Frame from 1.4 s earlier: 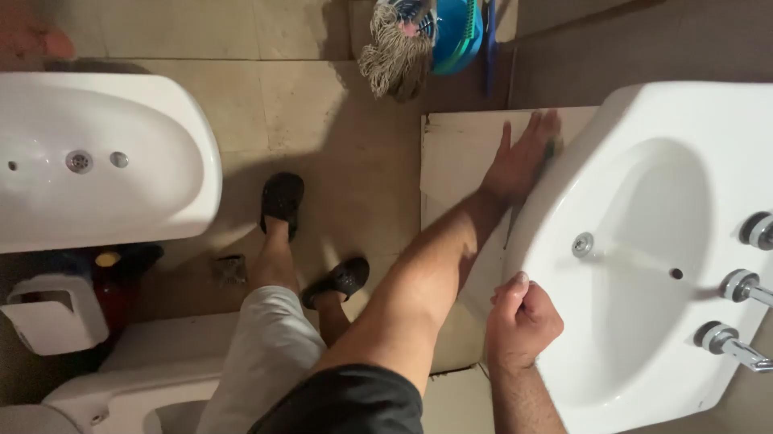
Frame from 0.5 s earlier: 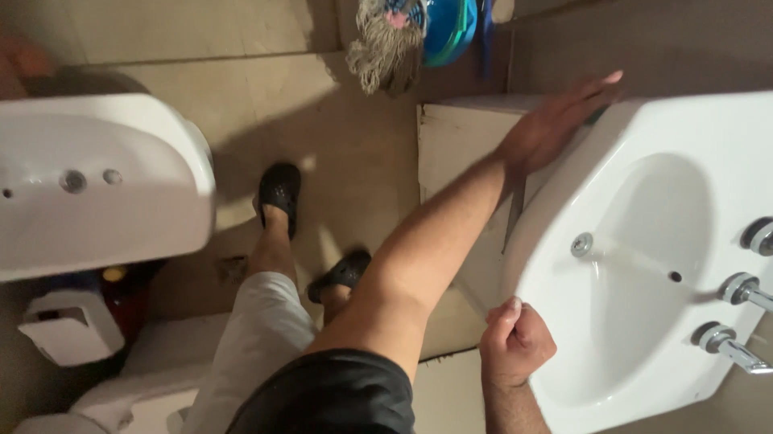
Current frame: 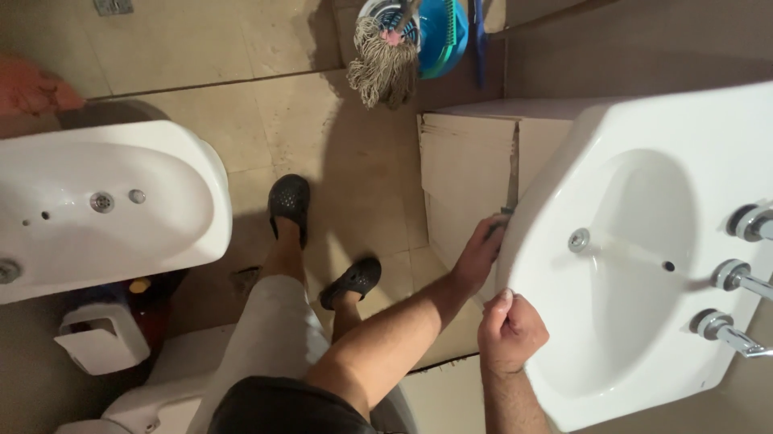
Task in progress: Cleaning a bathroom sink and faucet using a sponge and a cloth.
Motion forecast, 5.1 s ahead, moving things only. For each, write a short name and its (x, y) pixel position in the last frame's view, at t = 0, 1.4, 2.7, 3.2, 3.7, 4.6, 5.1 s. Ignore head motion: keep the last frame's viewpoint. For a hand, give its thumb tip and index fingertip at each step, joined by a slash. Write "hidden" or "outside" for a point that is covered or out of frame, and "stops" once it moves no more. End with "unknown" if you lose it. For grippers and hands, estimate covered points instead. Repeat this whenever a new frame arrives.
yellow and green sponge: (495, 229) (531, 418) (319, 228) (89, 34) outside outside outside
left hand: (503, 226)/(512, 222) (554, 420)/(547, 407) (309, 256)/(306, 235) (112, 230)/(139, 232) (97, 222)/(120, 218) (78, 190)/(102, 188) (83, 188)/(105, 185)
right hand: (513, 297)/(492, 315) outside/(554, 404) (307, 214)/(318, 212) (27, 9)/(94, 15) outside outside outside

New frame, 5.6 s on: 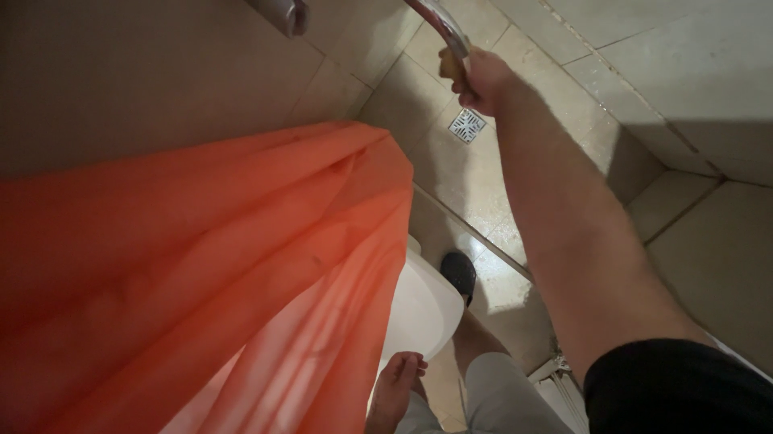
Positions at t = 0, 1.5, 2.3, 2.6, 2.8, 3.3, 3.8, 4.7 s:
yellow and green sponge: (453, 65) (444, 55) (454, 67) (464, 64) (465, 64) (455, 56) (570, 121) (696, 263)
left hand: (412, 357)/(421, 360) (411, 359)/(420, 360) (416, 357)/(425, 361) (414, 357)/(423, 361) (414, 358)/(424, 362) (418, 359)/(427, 361) (416, 359)/(425, 363) (406, 389)/(404, 389)
right hand: (452, 48)/(442, 59) (436, 41)/(444, 14) (456, 41)/(448, 71) (459, 54)/(459, 75) (455, 54)/(455, 71) (460, 23)/(439, 29) (558, 105)/(559, 114) (702, 274)/(710, 251)

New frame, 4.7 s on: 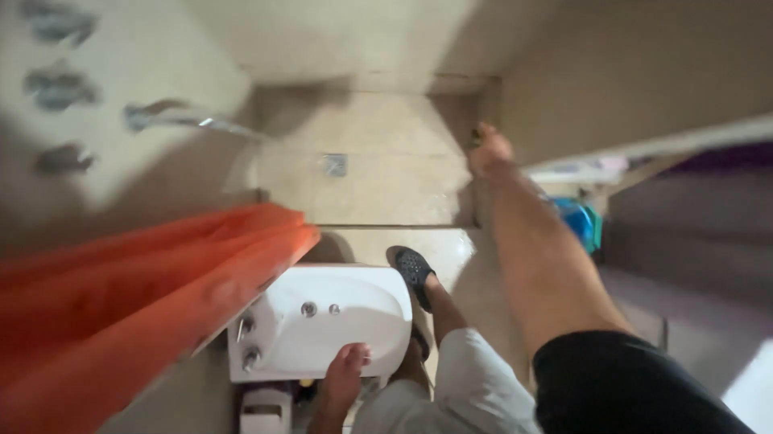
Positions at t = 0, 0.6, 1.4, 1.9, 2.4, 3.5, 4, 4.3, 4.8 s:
yellow and green sponge: (477, 136) outside outside outside outside outside outside outside outside
left hand: (365, 347)/(370, 352) (457, 361)/(452, 359) outside outside outside outside outside outside outside
right hand: (484, 139)/(477, 124) outside outside outside outside outside outside outside outside

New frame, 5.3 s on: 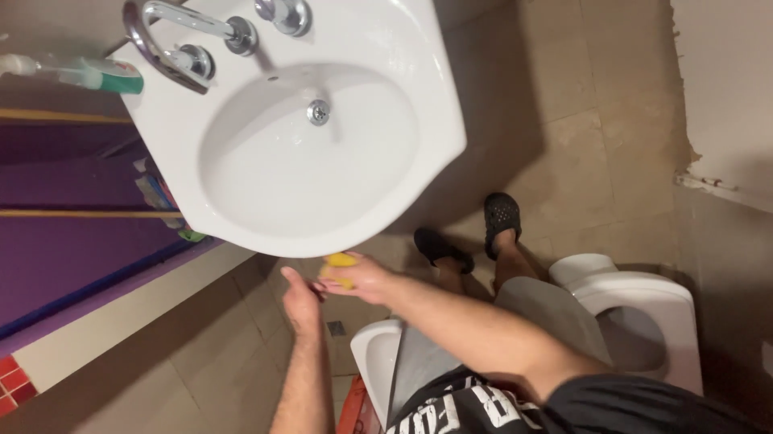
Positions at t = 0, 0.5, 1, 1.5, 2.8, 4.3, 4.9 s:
yellow and green sponge: (342, 268) (422, 194) (391, 221) (362, 246) (192, 235) (216, 212) (269, 298)
left hand: (287, 269)/(324, 291) (399, 293)/(408, 320) (357, 325)/(368, 347) (356, 331)/(369, 351) (346, 334)/(361, 353) (339, 375)/(360, 388) (327, 429)/(350, 427)
right hand: (326, 270)/(331, 262) (432, 163)/(417, 152) (282, 191)/(265, 184) (348, 198)/(340, 191) (166, 241)/(199, 207) (233, 234)/(198, 206) (235, 193)/(236, 182)

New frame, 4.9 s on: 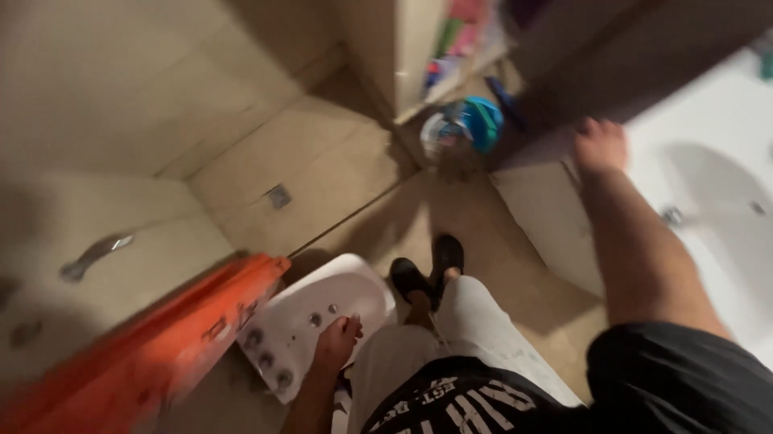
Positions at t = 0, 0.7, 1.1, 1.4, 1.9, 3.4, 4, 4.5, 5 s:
yellow and green sponge: (452, 188) (325, 204) (198, 234) (167, 159) (163, 229) (159, 227) (189, 204) (168, 223) (168, 215)
left hand: (355, 315)/(360, 333) (340, 308)/(349, 311) (337, 293)/(349, 294) (328, 308)/(343, 313) (335, 295)/(348, 296) (324, 294)/(337, 295) (334, 293)/(347, 294) (327, 294)/(338, 294) (334, 291)/(347, 292)
right hand: (573, 137)/(578, 133) (316, 209)/(334, 203) (187, 230)/(191, 234) (139, 151)/(158, 164) (152, 230)/(157, 230) (150, 235)/(165, 235) (185, 209)/(201, 208) (168, 225)/(164, 224) (159, 214)/(164, 216)

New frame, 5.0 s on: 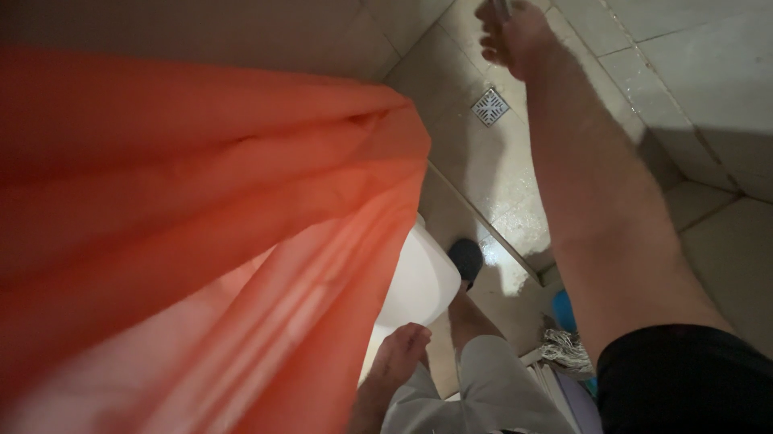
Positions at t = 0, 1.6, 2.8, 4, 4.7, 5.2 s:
yellow and green sponge: (498, 24) (702, 241) (523, 16) (702, 227) outside outside
left hand: (427, 331)/(425, 340) (457, 358)/(450, 358) (407, 357)/(409, 361) (420, 379)/(418, 380) (385, 385)/(370, 371) outside/(380, 428)
right hand: (502, 11)/(493, 12) (693, 236)/(702, 237) (531, 19)/(535, 12) (740, 224)/(677, 190) outside outside

